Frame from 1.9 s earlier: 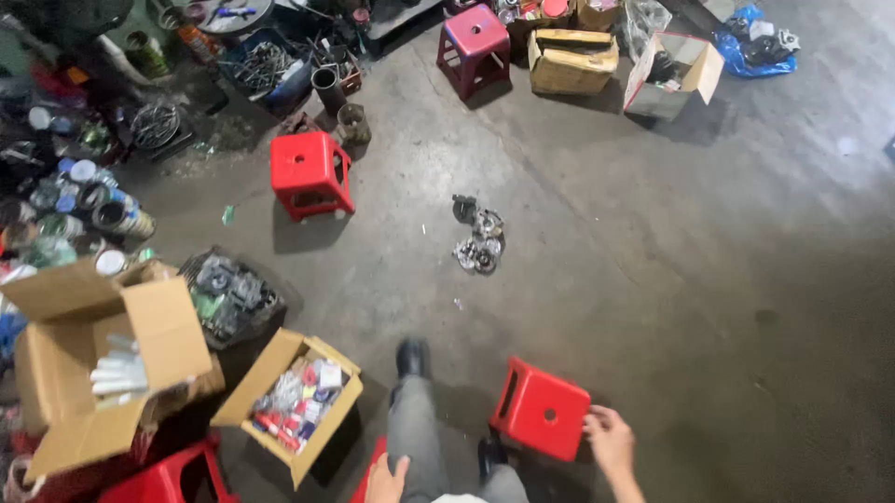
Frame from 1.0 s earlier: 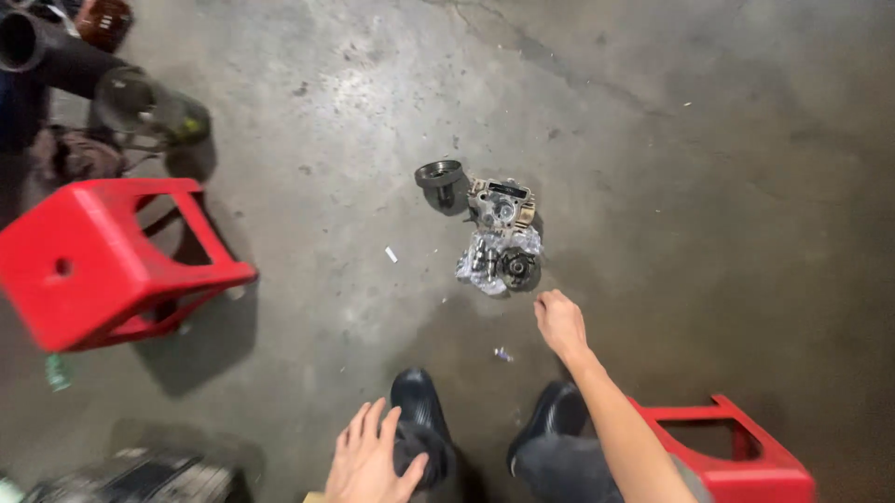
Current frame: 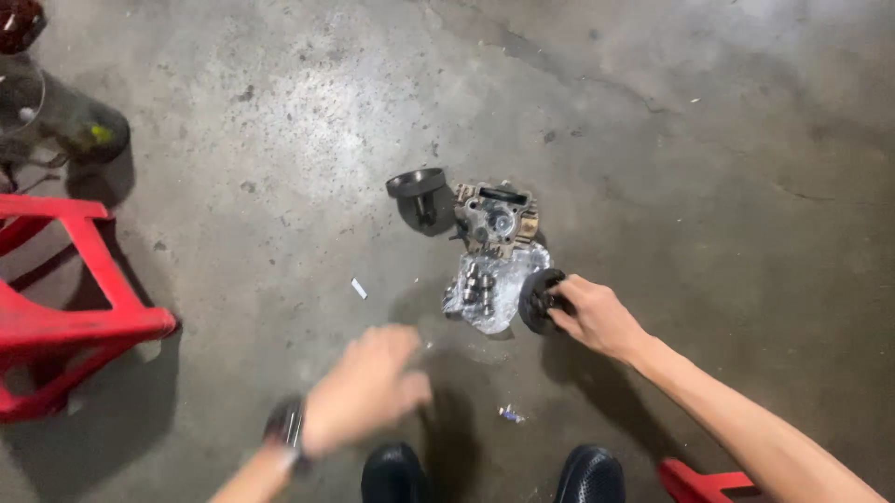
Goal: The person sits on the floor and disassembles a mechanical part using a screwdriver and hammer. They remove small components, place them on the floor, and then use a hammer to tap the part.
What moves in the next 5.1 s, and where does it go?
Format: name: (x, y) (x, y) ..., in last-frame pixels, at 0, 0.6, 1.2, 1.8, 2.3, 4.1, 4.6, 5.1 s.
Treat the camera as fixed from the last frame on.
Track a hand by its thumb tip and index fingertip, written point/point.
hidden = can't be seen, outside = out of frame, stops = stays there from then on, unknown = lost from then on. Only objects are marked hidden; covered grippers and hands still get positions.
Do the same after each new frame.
dark round clutch shoe assembly: (543, 300) (644, 348) (547, 412) hidden hidden outside outside outside
metal clutch drum with shaft: (418, 191) (412, 226) (381, 280) hidden hidden hidden outside outside
left hand: (421, 388)/(415, 342) (415, 250)/(402, 249) (376, 304)/(383, 302) unknown
right hand: (553, 316)/(555, 296) (593, 397)/(598, 369) (573, 409)/(582, 383) outside unknown

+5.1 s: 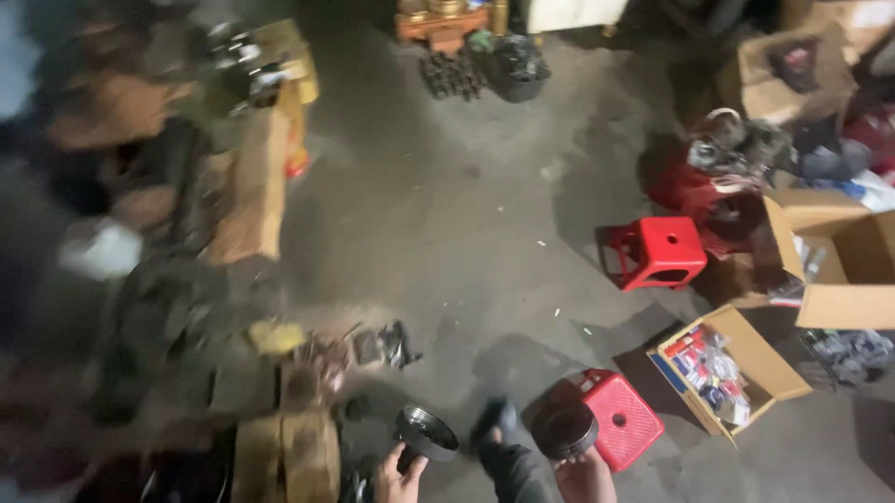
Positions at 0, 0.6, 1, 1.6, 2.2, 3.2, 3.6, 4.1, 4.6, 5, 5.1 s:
dark round clutch shoe assembly: (564, 428) (400, 155) (411, 350) (338, 360) (239, 465) (249, 459) stops
metal clutch drum with shaft: (425, 435) (448, 227) (461, 346) (381, 441) (313, 494) (305, 454) (310, 458) (316, 448) (314, 445) (311, 449) (303, 456)
left hand: (420, 462)/(403, 447) (474, 215)/(471, 226) (488, 318)/(484, 328) (399, 429)/(400, 438) (328, 478)/(323, 481) (324, 456)/(312, 464) (331, 456)/(322, 464) (332, 438)/(317, 456) (323, 444)/(312, 468) (324, 436)/(310, 458) (324, 437)/(311, 460)
right hand: (578, 442)/(572, 437) (393, 152)/(396, 154) (387, 338)/(393, 343) (332, 357)/(326, 361) (238, 465)/(225, 465) (325, 426)/(323, 428) (310, 427)/(303, 428) (322, 417)/(293, 444) (337, 411)/(312, 434) (339, 409)/(312, 431) (337, 410)/(319, 427)

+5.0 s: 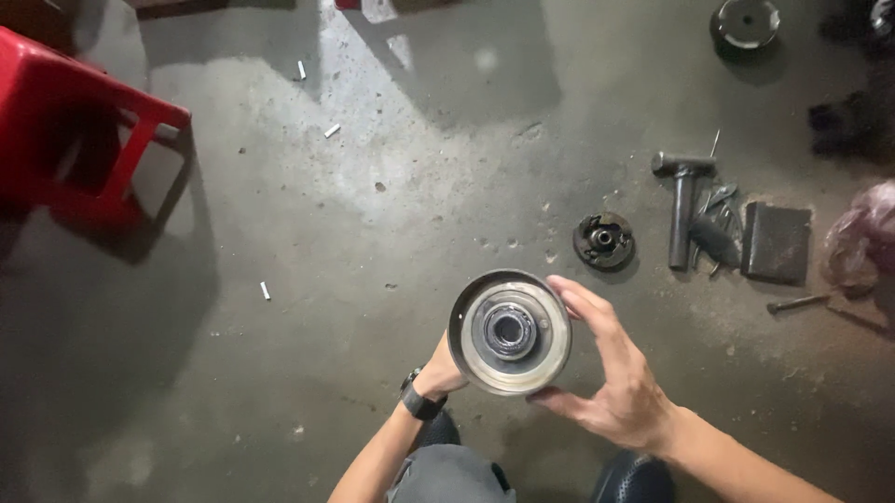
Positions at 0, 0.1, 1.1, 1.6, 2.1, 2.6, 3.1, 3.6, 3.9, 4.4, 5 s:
dark round clutch shoe assembly: (603, 240) (603, 240) (603, 240) (603, 240) (582, 260) (548, 264) (548, 264) (548, 264) (548, 264) (555, 270) (552, 258)
metal clutch drum with shaft: (509, 333) (509, 327) (468, 253) (448, 231) (451, 209) stops
screwdriver with wide black handle: (715, 242) (715, 242) (715, 242) (715, 242) (715, 242) (715, 242) (715, 242) (683, 210) (704, 222) (623, 294) (586, 276)
left hand: (504, 359)/(501, 313) (505, 354)/(499, 306) (455, 275)/(454, 270) (450, 233)/(447, 216) (512, 321)/(509, 292) (543, 338)/(544, 332) (543, 319)/(545, 313) (514, 271)/(514, 266) (550, 282)/(543, 233) (532, 272)/(566, 232) (541, 283)/(534, 224)
right hand: (533, 401)/(566, 293) (537, 395)/(559, 312) (518, 368)/(514, 335) (602, 320)/(607, 300) (590, 255)/(596, 222) (610, 286)/(613, 270) (660, 298)/(663, 288) (671, 230)/(689, 209) (683, 241)/(700, 222) (605, 300)/(605, 277) (569, 285)/(564, 269)

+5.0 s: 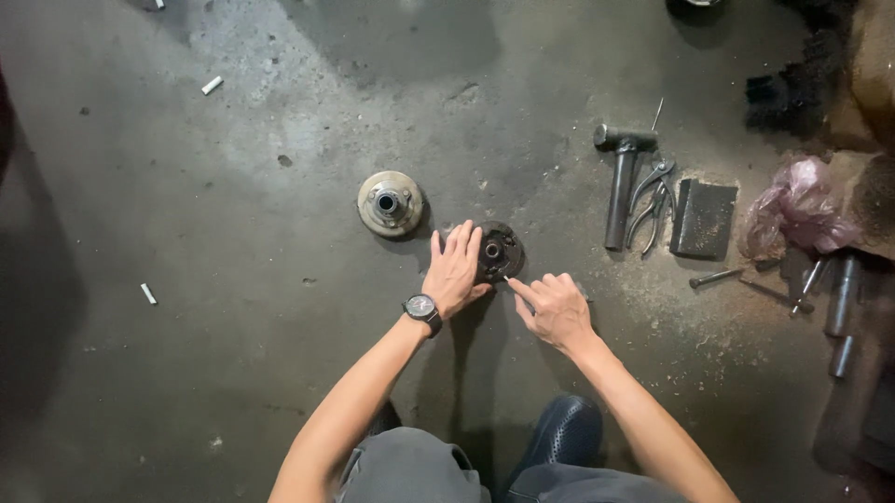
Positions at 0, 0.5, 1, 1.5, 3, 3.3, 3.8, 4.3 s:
left hand: (486, 289)/(476, 227) (487, 290)/(480, 232) (490, 293)/(484, 242) (481, 287)/(484, 279) (477, 279)/(470, 220) (495, 277)/(490, 250) (501, 269)/(495, 263) (501, 270)/(494, 265)
right hand: (517, 296)/(512, 280) (511, 300)/(499, 282) (511, 293)/(505, 288) (533, 291)/(529, 287) (509, 279)/(508, 267) (507, 279)/(506, 265) (509, 276)/(512, 272) (518, 272)/(512, 272)

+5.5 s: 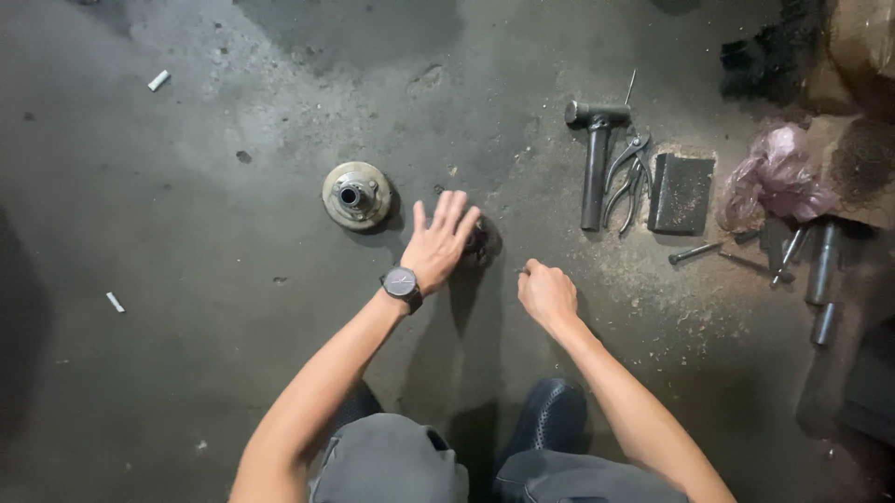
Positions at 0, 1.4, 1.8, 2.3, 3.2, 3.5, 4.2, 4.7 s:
dark round clutch shoe assembly: (474, 240) (480, 232) (489, 219) (489, 219) (485, 248) (474, 250) stops
screwdriver with wide black handle: (534, 281) (569, 256) stops
metal pliers: (628, 190) (628, 190) (628, 190) (633, 163) (566, 297) (529, 309) (500, 280) (493, 280)
left hand: (451, 253)/(473, 207) (483, 271)/(471, 211) (481, 267)/(465, 208) (475, 266)/(457, 210) (465, 292)/(467, 225) (466, 288)/(467, 215) (471, 284)/(454, 215) (469, 289)/(454, 219)
right hand: (524, 273)/(527, 273) (636, 180)/(637, 174) (647, 153)/(645, 145) (639, 183)/(660, 164) (560, 309)/(546, 309) (525, 321)/(519, 323) (511, 292)/(520, 291) (504, 293)/(513, 299)

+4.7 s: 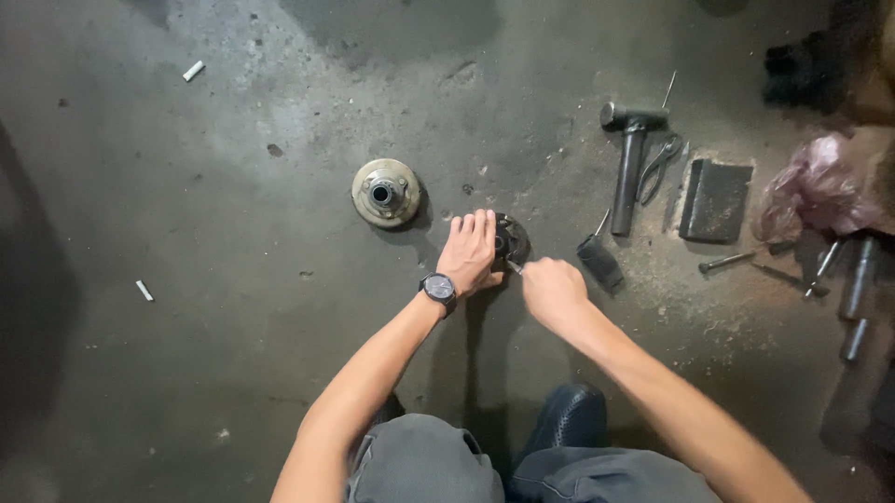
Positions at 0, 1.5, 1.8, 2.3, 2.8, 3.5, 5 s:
metal pliers: (523, 272) (549, 289) (535, 290) (521, 274) (514, 271) (516, 291) (515, 271)
left hand: (498, 281)/(487, 210) (497, 285)/(489, 208) (480, 278)/(500, 212) (494, 277)/(483, 205) (494, 278)/(484, 205) (498, 277)/(482, 207) (488, 279)/(480, 210)
right hand: (533, 286)/(542, 293) (548, 303)/(546, 310) (538, 305)/(543, 307) (530, 289)/(540, 290) (529, 284)/(533, 286) (515, 299)/(517, 302) (526, 283)/(530, 286)

